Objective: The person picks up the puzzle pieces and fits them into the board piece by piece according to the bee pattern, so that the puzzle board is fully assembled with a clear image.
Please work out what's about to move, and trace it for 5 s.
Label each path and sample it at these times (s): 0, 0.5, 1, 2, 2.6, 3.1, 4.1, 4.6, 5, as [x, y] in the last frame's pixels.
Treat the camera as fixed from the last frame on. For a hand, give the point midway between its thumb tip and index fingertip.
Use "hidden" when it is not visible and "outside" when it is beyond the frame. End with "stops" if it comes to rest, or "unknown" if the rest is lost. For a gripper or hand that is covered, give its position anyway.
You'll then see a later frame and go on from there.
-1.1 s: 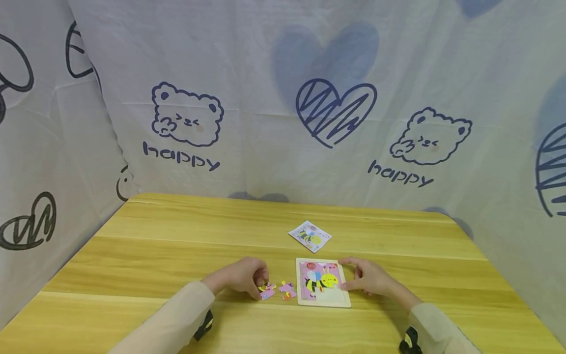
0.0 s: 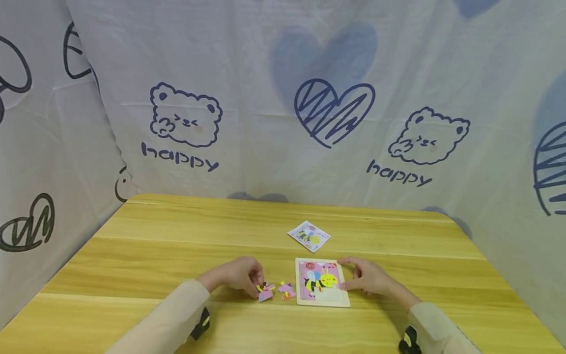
pink puzzle piece with black and yellow bee markings: [265, 292] [267, 288] [282, 283] [314, 285] [322, 291] stops
left hand: [257, 284] [263, 274] [277, 270] [307, 271] [314, 277] [314, 281] [315, 284] [315, 284] [320, 286]

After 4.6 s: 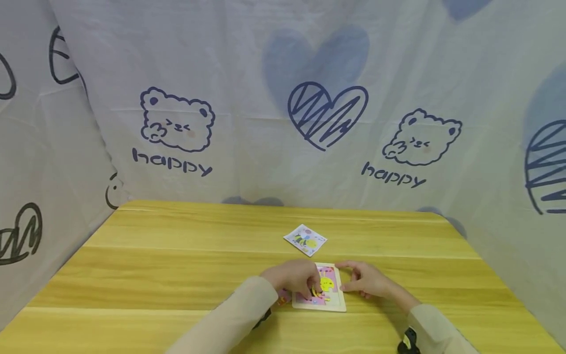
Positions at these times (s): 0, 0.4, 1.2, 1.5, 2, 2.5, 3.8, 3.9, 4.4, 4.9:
pink puzzle piece with an orange patch: [283, 297] [283, 297] [283, 297] [283, 297] [283, 297] [283, 297] [282, 295] [282, 295] [282, 294] [287, 285]
left hand: [312, 289] [317, 290] [316, 292] [312, 287] [298, 281] [285, 281] [279, 291] [278, 291] [278, 290] [284, 273]

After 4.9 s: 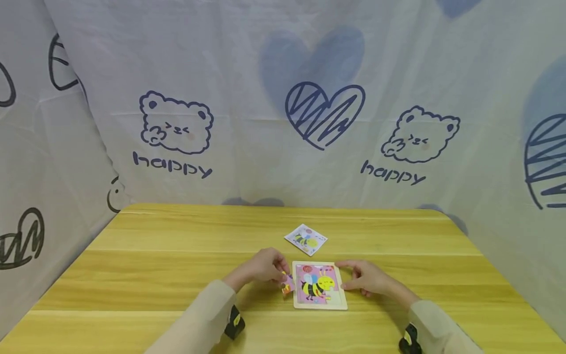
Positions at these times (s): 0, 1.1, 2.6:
pink puzzle piece with an orange patch: [287, 284] [330, 290] [332, 296]
left hand: [284, 272] [326, 276] [328, 285]

